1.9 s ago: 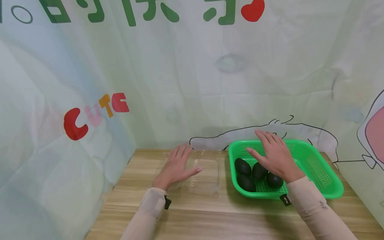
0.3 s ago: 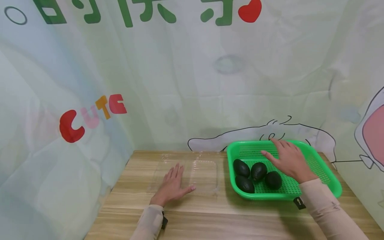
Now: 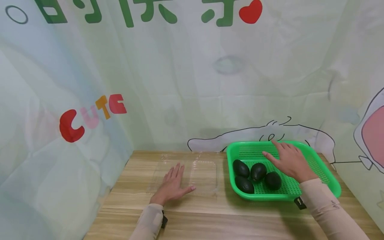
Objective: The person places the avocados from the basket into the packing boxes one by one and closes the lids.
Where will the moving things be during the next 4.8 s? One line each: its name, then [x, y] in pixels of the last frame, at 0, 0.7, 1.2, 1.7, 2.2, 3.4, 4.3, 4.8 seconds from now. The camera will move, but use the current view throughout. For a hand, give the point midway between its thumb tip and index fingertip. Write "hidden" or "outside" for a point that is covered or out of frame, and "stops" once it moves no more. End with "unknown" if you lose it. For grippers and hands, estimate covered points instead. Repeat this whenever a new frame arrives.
dark green avocado: [273, 181] [273, 181] [273, 178] [273, 176] [273, 176] [274, 167] [263, 162] [259, 161]
right hand: [260, 147] [261, 167] [263, 178] [264, 179] [264, 177] [266, 166] [254, 161] [250, 160]

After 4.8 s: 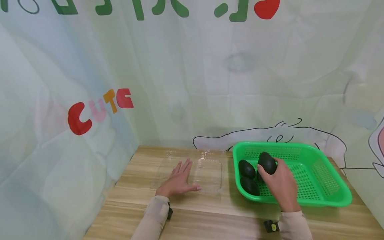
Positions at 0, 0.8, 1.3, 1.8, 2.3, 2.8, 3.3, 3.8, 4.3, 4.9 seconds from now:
dark green avocado: [268, 163] [265, 162] [263, 163] [260, 163] [255, 162] [250, 163] [245, 164] [236, 165] [225, 166] [214, 170]
right hand: [257, 161] [255, 159] [253, 160] [249, 160] [245, 160] [240, 160] [235, 161] [226, 163] [217, 164] [206, 169]

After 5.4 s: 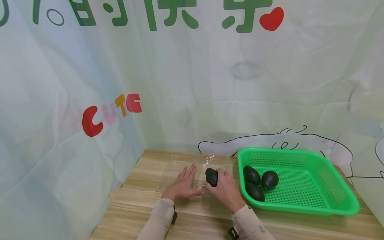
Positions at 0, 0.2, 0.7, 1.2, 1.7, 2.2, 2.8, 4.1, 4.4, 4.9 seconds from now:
dark green avocado: [212, 177] [211, 177] [208, 179] [204, 182] stops
right hand: [205, 177] [204, 178] [201, 179] [198, 181] [199, 181] [205, 178] [229, 167] [253, 173] [255, 177] [258, 180]

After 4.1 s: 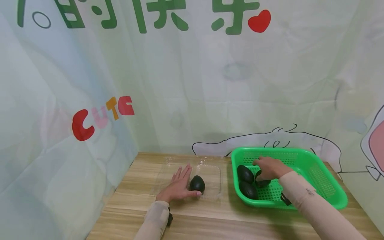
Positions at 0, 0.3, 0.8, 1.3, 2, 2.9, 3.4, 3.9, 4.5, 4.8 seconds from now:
dark green avocado: [262, 179] [262, 178] [262, 178] [262, 178] [264, 179] [265, 178] [265, 176] [265, 173] [266, 174] [268, 174]
right hand: [247, 172] [249, 176] [252, 178] [252, 180] [254, 178] [256, 175] [256, 177] [255, 171] [255, 171] [257, 177]

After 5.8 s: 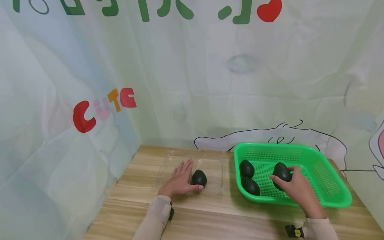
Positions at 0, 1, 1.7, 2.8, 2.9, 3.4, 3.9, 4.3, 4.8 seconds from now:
dark green avocado: [282, 175] [272, 181] [258, 179] [232, 175] [229, 175] [220, 175] [215, 176] [212, 177] [210, 176]
right hand: [272, 170] [262, 174] [247, 174] [221, 171] [219, 172] [210, 173] [206, 175] [203, 176] [202, 175]

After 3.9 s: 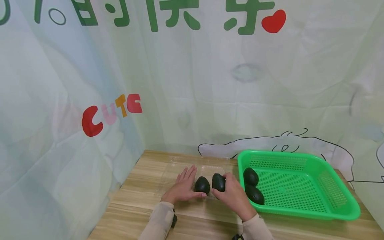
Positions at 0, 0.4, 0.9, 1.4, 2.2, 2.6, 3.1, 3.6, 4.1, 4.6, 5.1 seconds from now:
right hand: [210, 182] [207, 183] [205, 182] [203, 182] [205, 182] [206, 182] [207, 182] [210, 181] [217, 178] [232, 170] [242, 165]

